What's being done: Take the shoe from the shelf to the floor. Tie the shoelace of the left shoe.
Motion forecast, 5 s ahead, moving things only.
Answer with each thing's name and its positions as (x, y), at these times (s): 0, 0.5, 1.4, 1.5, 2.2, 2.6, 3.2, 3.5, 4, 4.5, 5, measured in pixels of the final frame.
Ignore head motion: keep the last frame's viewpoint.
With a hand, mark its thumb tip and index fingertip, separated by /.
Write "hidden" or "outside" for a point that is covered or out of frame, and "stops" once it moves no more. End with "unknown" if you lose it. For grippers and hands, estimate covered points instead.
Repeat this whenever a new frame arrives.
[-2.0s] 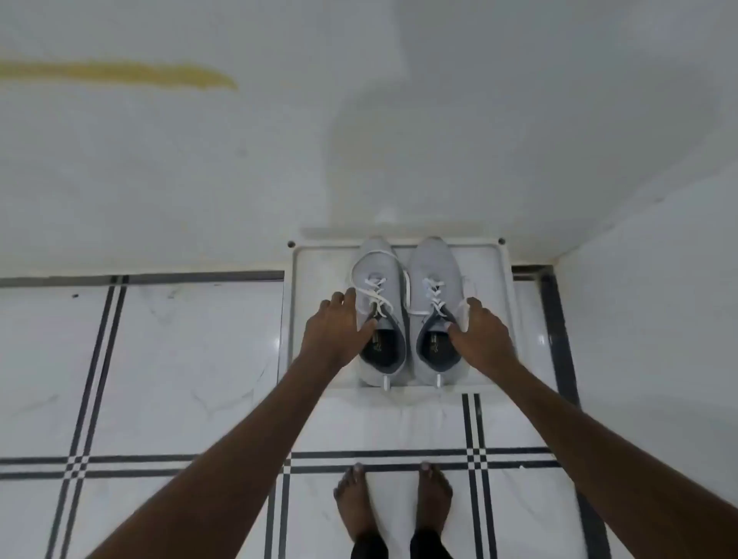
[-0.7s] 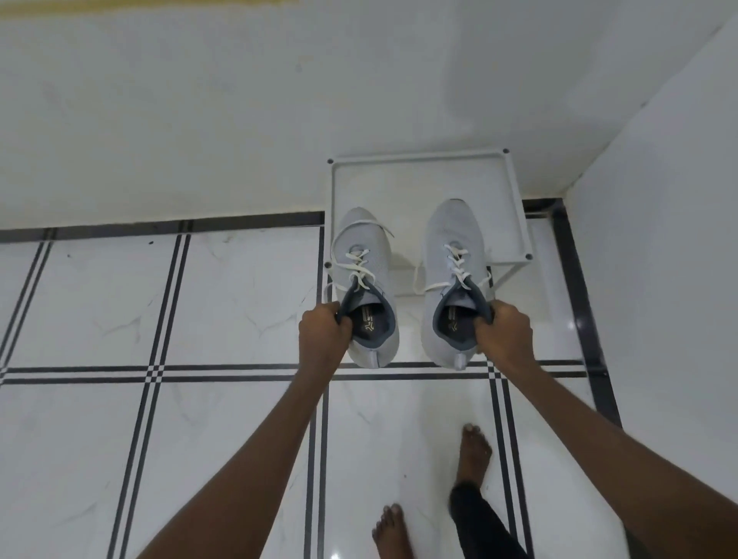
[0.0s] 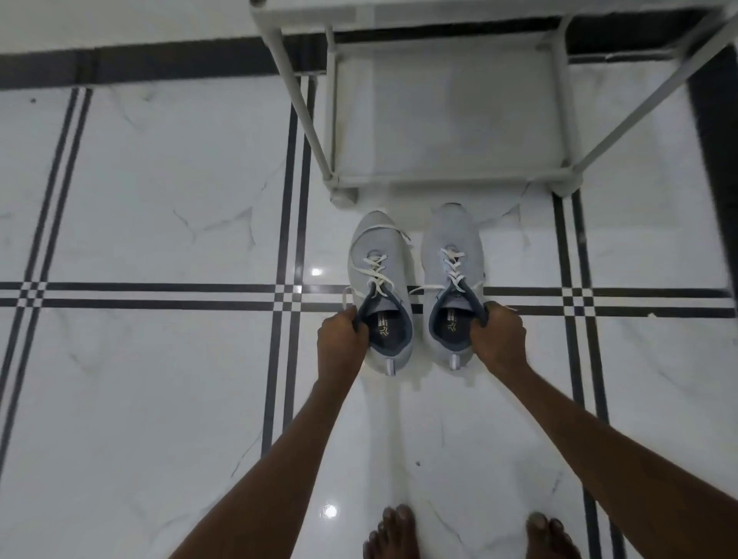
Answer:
grey sneaker with white laces: (382, 290) (353, 292) (321, 298) (318, 300) (318, 309) (319, 314) (312, 314) (312, 315) (313, 315) (315, 309) (315, 301)
grey sneaker with white laces: (453, 286) (440, 277) stops
left hand: (356, 324)/(362, 327) (334, 324)/(338, 323) (269, 278)/(281, 275) (262, 282)/(277, 284) (301, 315)/(300, 312) (279, 319)/(279, 312) (300, 287)/(313, 284) (307, 273)/(308, 290) (283, 281)/(290, 274) (266, 296)/(275, 299) (309, 310)/(303, 300)
right hand: (481, 325)/(480, 326) (423, 293)/(442, 263) (374, 248)/(360, 256) (384, 254)/(368, 258) (339, 306)/(338, 308) (354, 304)/(350, 303) (304, 253)/(302, 258) (305, 258)/(306, 268) (308, 280)/(295, 283) (351, 251)/(345, 253) (339, 299)/(323, 291)

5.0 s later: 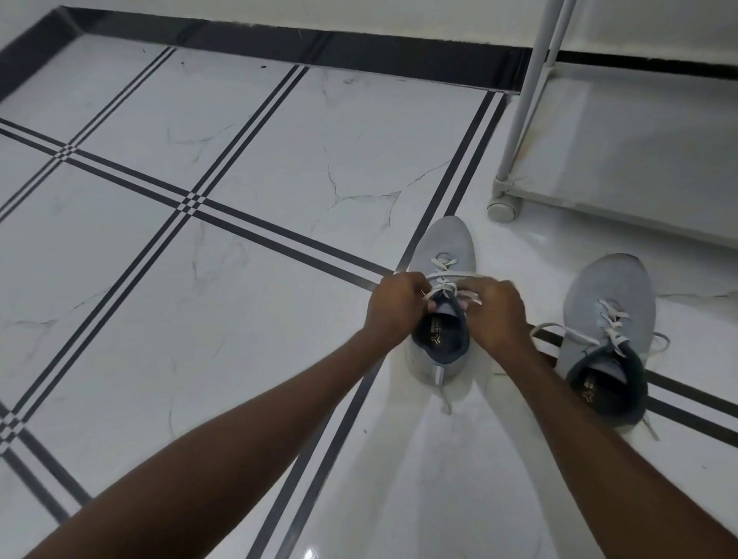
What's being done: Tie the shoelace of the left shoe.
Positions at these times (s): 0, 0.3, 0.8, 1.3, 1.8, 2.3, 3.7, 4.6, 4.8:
grey sneaker with white laces: (442, 299) (439, 298) (435, 309) (436, 314) stops
left hand: (431, 305)/(428, 293) (421, 303)/(420, 299) (385, 320)/(391, 321) (417, 281)/(424, 284) (427, 286)/(441, 278) (442, 282)/(449, 292) (391, 309)/(387, 308) (379, 320)/(385, 325) (384, 315)/(387, 311)
right hand: (469, 307)/(455, 292) (457, 300)/(457, 298) (483, 322)/(477, 322) (452, 299)/(448, 305) (445, 288)/(435, 270) (449, 285)/(435, 274) (492, 322)/(484, 326) (489, 330)/(492, 337) (485, 315)/(486, 316)

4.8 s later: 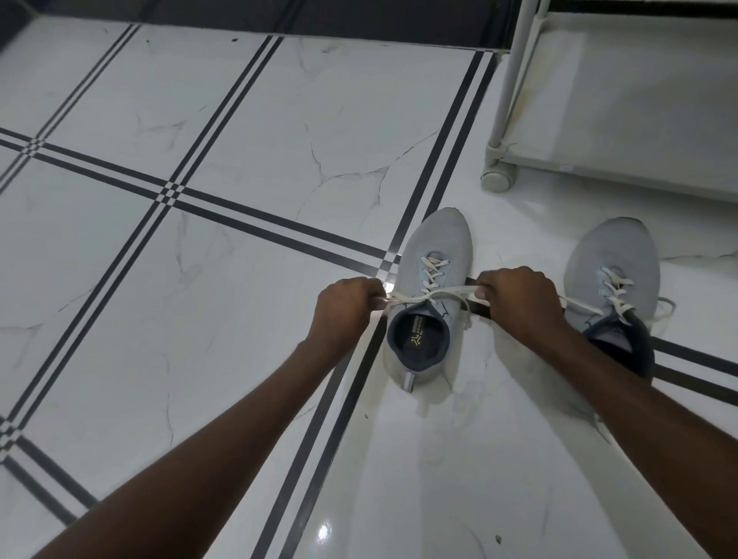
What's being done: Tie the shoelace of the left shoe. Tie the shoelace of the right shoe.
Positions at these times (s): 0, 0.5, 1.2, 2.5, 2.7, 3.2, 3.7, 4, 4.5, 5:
grey sneaker with white laces: (430, 296) (433, 292) (431, 299) (469, 298) stops
grey sneaker with white laces: (611, 307) (611, 307) (611, 307) (626, 323) (651, 327) (630, 323) (621, 325) (634, 326) stops
left hand: (378, 297)/(381, 293) (410, 299)/(401, 293) (408, 298)/(388, 308) (553, 297)/(549, 309) (570, 302)/(560, 315) (555, 273)/(534, 255) (600, 279)/(601, 282) (645, 292)/(654, 293) (648, 268)/(621, 272) (639, 270)/(637, 264)
right hand: (483, 291)/(483, 292) (454, 296)/(453, 296) (477, 300)/(465, 297) (698, 341)/(724, 356) (705, 324)/outside (704, 332)/(726, 341) (678, 298)/(652, 303) (710, 243)/(691, 249) (670, 301)/(657, 299) (655, 287)/(641, 283)

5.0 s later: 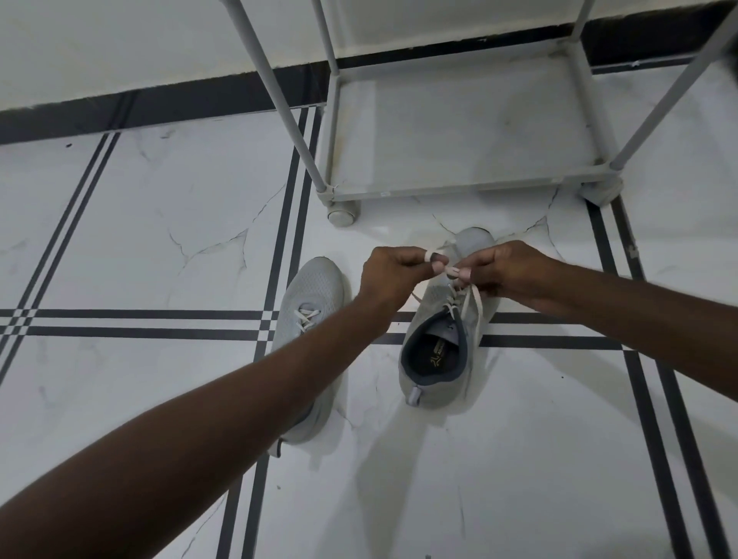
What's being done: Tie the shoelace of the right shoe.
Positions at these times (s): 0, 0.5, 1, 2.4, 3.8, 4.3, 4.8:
left hand: (441, 267)/(440, 262) (443, 279)/(444, 275) (442, 277)/(435, 284) (393, 332)/(411, 330) (444, 288)/(448, 279) (456, 286)/(461, 292) (463, 310)/(447, 308)
right hand: (459, 277)/(452, 277) (440, 292)/(451, 283) (467, 258)/(459, 255) (498, 324)/(495, 319) (464, 294)/(453, 277) (460, 287)/(451, 277) (466, 296)/(461, 293)

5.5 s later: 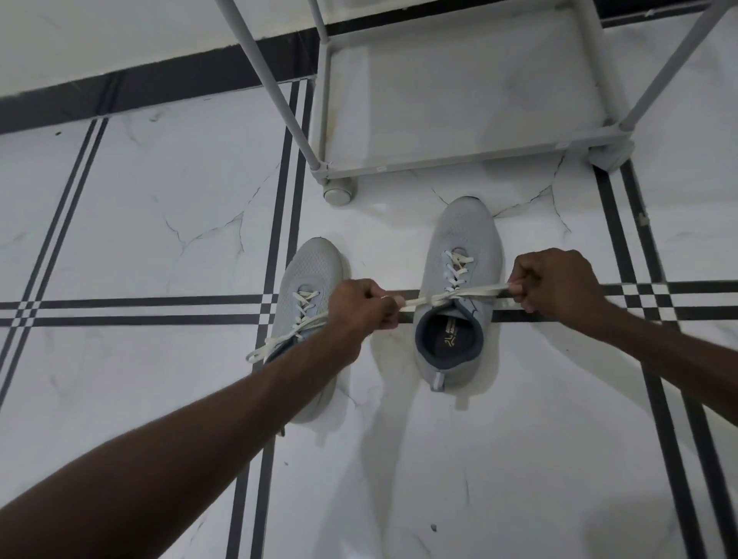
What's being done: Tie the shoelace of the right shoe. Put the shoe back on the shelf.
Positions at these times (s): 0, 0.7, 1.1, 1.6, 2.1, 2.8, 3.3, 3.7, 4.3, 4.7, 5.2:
grey sneaker with white laces: (306, 325) (306, 325) (306, 325) (306, 325) (306, 325) (306, 325) (310, 332) (359, 325) (322, 240) hidden hidden
grey sneaker with white laces: (458, 293) (460, 295) (462, 299) (453, 303) (454, 303) (451, 307) (439, 303) (429, 306) (439, 214) hidden hidden
left hand: (399, 301)/(388, 304) (402, 300)/(406, 299) (388, 314)/(397, 320) (393, 306)/(382, 298) (433, 297)/(424, 294) (417, 296)/(401, 289) (291, 383)/(279, 365) (344, 369)/(336, 368) (287, 315)/(293, 312) unknown
right hand: (531, 294)/(518, 297) (509, 279)/(518, 294) (536, 294)/(520, 298) (512, 302)/(510, 289) (485, 305)/(473, 297) (483, 301)/(491, 280) (442, 347)/(473, 315) (445, 349)/(453, 319) (485, 283)/(487, 260) unknown

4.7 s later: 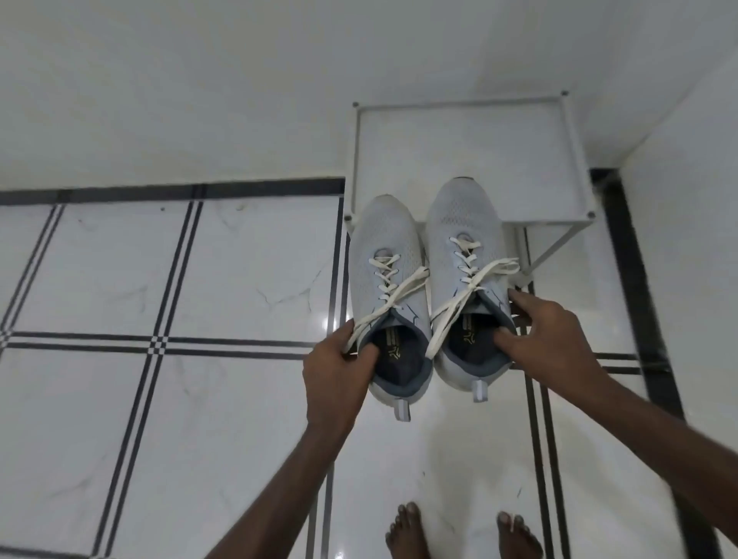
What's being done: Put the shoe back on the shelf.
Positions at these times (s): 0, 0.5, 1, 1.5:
grey sneaker with white laces: (390, 300) (454, 63) (454, 101) (445, 135)
grey sneaker with white laces: (468, 286) (562, 64) (509, 94) (496, 133)
left hand: (365, 349)/(373, 345) (411, 124)/(414, 131) (430, 130)/(432, 132) (431, 154)/(431, 157)
right hand: (496, 334)/(493, 310) (604, 108)/(600, 110) (531, 120)/(537, 119) (515, 158)/(519, 156)

